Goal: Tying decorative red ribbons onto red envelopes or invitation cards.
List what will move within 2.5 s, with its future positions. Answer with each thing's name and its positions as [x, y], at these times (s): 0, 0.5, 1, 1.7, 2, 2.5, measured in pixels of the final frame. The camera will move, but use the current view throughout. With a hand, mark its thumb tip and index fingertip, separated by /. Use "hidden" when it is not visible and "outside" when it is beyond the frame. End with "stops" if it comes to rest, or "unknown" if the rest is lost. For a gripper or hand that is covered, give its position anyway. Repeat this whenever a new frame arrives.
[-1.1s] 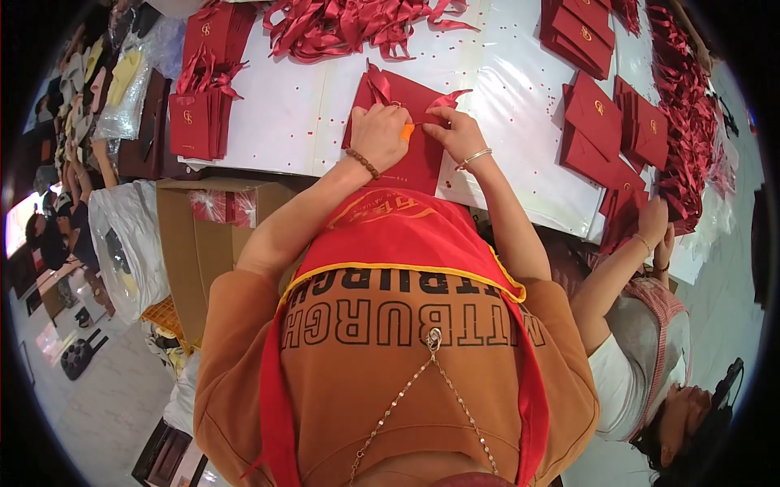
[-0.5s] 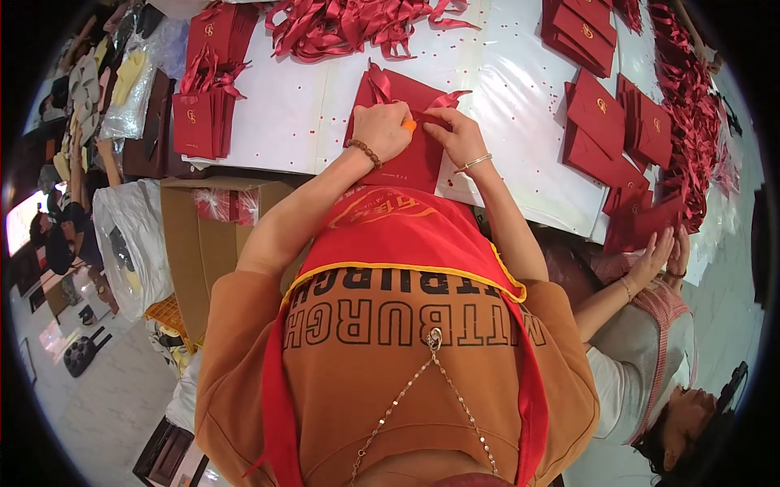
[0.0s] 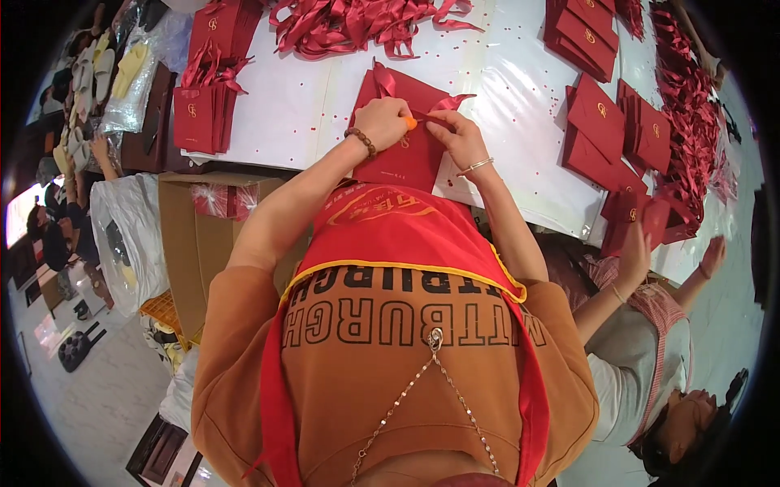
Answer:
small orange hand tool: [409, 123] [412, 125] [415, 125] [415, 126] [416, 114] [417, 79]
red satin ribbon: [385, 83] [386, 85] [386, 84] [372, 84] [380, 140] [385, 136]
left hand: [409, 120]/[403, 123] [411, 122]/[408, 124] [414, 121]/[409, 122] [422, 117]/[415, 110] [421, 112]/[409, 119] [423, 79]/[414, 89]

